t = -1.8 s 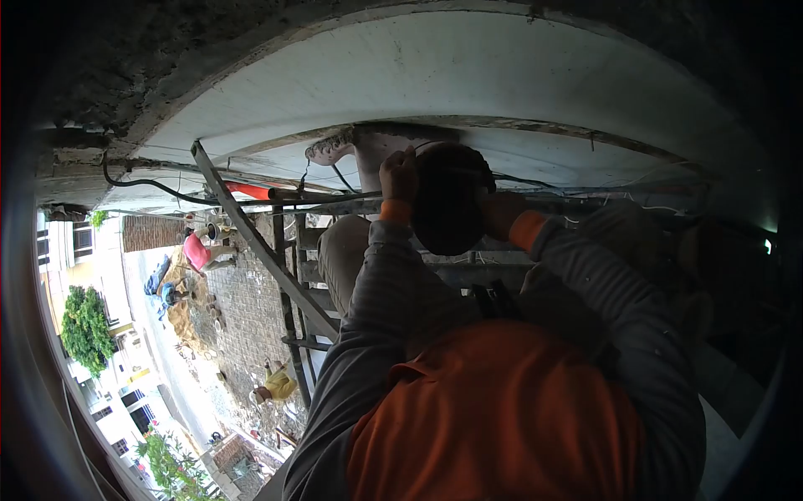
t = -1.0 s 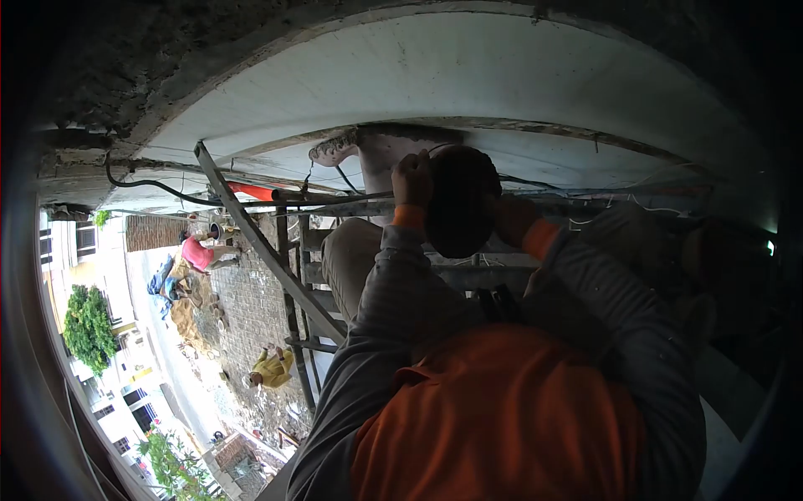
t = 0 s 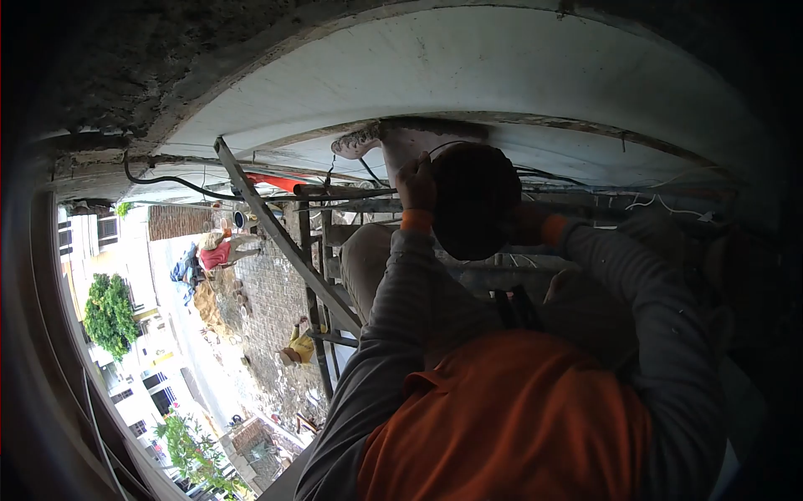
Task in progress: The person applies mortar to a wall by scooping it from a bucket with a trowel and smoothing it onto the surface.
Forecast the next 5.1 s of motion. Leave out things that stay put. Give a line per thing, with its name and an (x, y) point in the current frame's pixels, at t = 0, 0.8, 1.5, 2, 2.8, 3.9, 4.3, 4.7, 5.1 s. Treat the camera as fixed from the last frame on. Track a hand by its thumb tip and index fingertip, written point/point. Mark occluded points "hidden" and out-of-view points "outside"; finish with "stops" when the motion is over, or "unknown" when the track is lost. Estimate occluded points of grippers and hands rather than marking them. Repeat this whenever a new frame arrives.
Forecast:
pointed trowel with wooden handle: (499, 223) (560, 192) hidden hidden hidden hidden hidden hidden hidden
left hand: (425, 154)/(427, 169) (415, 149)/(420, 159) stops
right hand: (503, 231)/(502, 227) (626, 232)/(623, 216) unknown

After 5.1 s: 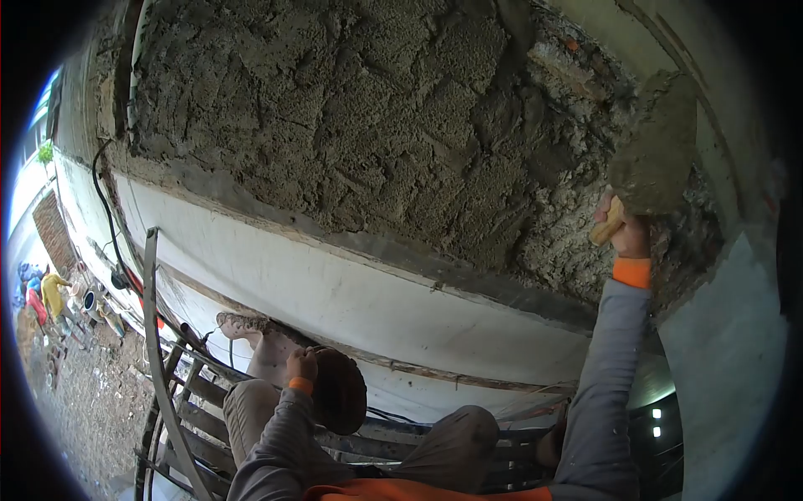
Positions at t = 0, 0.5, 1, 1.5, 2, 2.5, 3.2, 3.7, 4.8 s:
pointed trowel with wooden handle: (646, 169) (532, 232) (351, 417) (351, 411) (350, 406) (356, 422) (361, 405) (366, 390) (523, 254)
left hand: (309, 348)/(308, 354) (303, 348)/(303, 354) (308, 351)/(307, 356) (321, 357)/(320, 358) (321, 359)/(321, 363) (326, 360)/(325, 362) (321, 354)/(320, 360) (303, 350)/(301, 356) (315, 349)/(313, 357)
right hand: (624, 203)/(612, 185) (532, 274)/(532, 283) (376, 425)/(381, 419) (372, 425)/(359, 407) (371, 423)/(355, 406) (374, 435)/(364, 422) (366, 441)/(356, 430) (405, 419)/(390, 416) (487, 305)/(509, 288)

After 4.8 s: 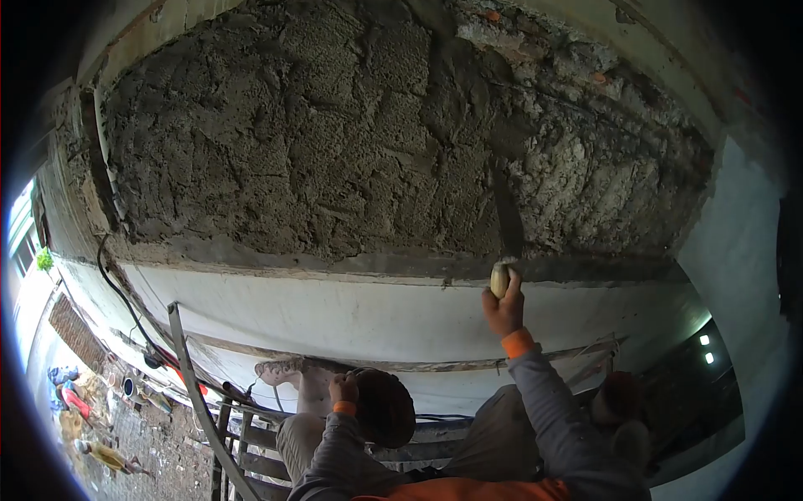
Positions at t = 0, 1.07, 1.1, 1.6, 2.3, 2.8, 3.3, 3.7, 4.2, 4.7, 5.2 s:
pointed trowel with wooden handle: (509, 230) (430, 344) (433, 344) (499, 310) (616, 349) (580, 332) (529, 310) (414, 259) (486, 253) (526, 254) (515, 219)
dark bucket with wire handle: (381, 408) (387, 417) (390, 417) (455, 372) (580, 393) (586, 424) hidden hidden hidden hidden hidden
left hand: (349, 373)/(350, 380) (381, 379)/(376, 384) (383, 379)/(380, 383) (452, 350)/(448, 359) (384, 309)/(366, 298) (413, 296)/(392, 256) (416, 296)/(405, 255) (403, 302)/(398, 264) (409, 298)/(403, 255) (405, 297)/(401, 258) (388, 289)/(393, 260)
right hand: (490, 288)/(506, 267) (422, 402)/(420, 391) (424, 399)/(421, 387) (475, 365)/(480, 356) (603, 367)/(603, 370) (619, 400)/(625, 397) (538, 348)/(544, 339) (445, 285)/(442, 271) (516, 272)/(517, 263) (564, 270)/(567, 252) (540, 252)/(544, 241)

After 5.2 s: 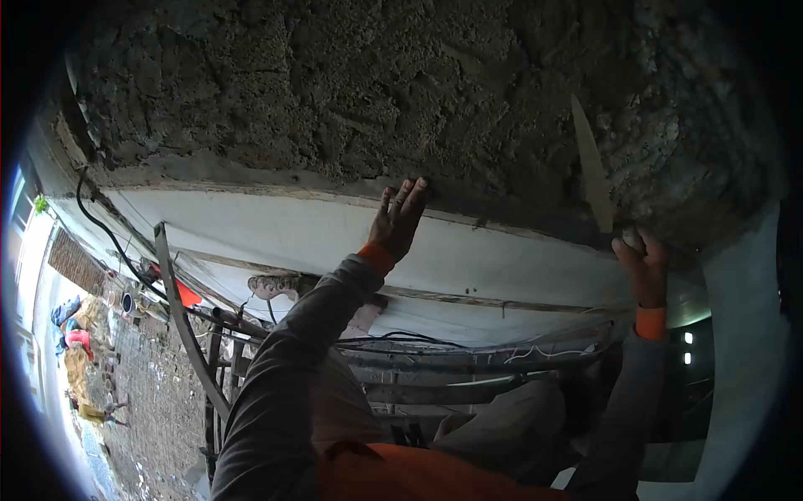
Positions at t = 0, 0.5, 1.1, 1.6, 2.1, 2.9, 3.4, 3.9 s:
pointed trowel with wooden handle: (597, 188) (639, 358) (549, 468) (560, 475) (559, 479) (529, 477) (552, 485) (661, 449)
left hand: (411, 225)/(424, 191) (409, 218)/(424, 191) (423, 233)/(443, 199) (424, 240)/(435, 196) (420, 240)/(432, 194) (425, 242)/(440, 201) (420, 239)/(436, 197) (419, 247)/(426, 201)
right hand: (617, 244)/(622, 229) (612, 407)/(624, 396) (538, 484)/(540, 482) outside/(554, 499) outside (514, 491)/(508, 495) (538, 499)/outside (636, 453)/(637, 447)

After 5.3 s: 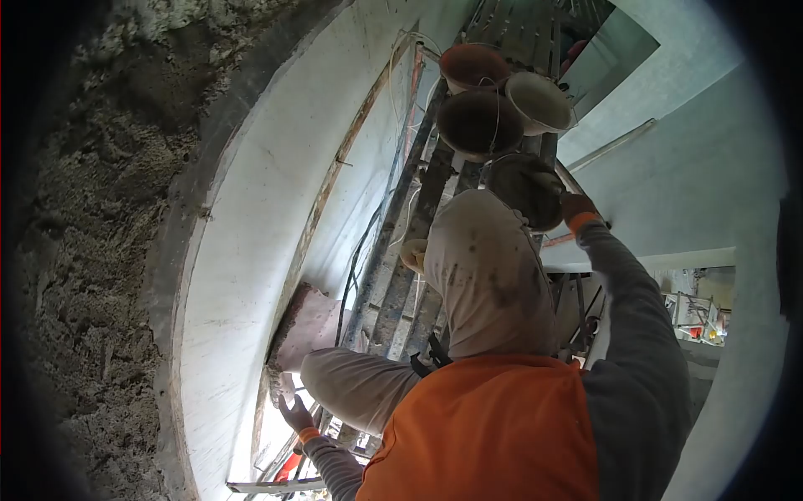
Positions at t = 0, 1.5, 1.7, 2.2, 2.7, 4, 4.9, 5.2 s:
pointed trowel with wooden handle: (545, 183) (594, 124) (616, 57) hidden (152, 81) (154, 47) hidden hidden
left hand: (295, 396)/(281, 396) (268, 387)/(252, 385) (274, 397)/(258, 395) (314, 412)/(298, 412) (364, 435)/(352, 438) (357, 427)/(342, 426) (370, 425)/(355, 428) (364, 423)/(349, 423)
right hand: (565, 209)/(567, 207) (595, 153)/(584, 145) (554, 87)/(545, 72) unknown

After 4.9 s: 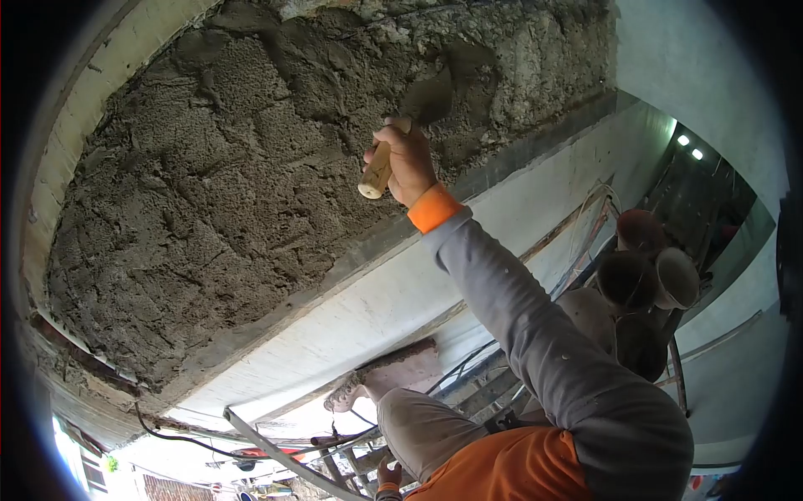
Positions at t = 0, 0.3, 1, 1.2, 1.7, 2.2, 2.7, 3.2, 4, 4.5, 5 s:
pointed trowel with wooden handle: (419, 108) (477, 110) (521, 161) (637, 174) (704, 317) (669, 336) (661, 345) (664, 336) (640, 355) (651, 356) (694, 233)
left hand: (400, 463)/(385, 458) (398, 458)/(385, 451) (370, 304)/(334, 283) (373, 274)/(338, 247) (369, 272)/(336, 246) (371, 273)/(337, 245) (388, 272)/(351, 241) (388, 264)/(356, 238) unknown
right hand: (382, 131)/(387, 127) (474, 140)/(462, 123) (502, 227)/(504, 203) (614, 245)/(612, 226) (689, 347)/(688, 358) (661, 370)/(665, 366) (667, 368)/(670, 346) (683, 359)/(683, 353) (642, 372)/(643, 376) (654, 370)/(653, 375) (685, 259)/(681, 241)

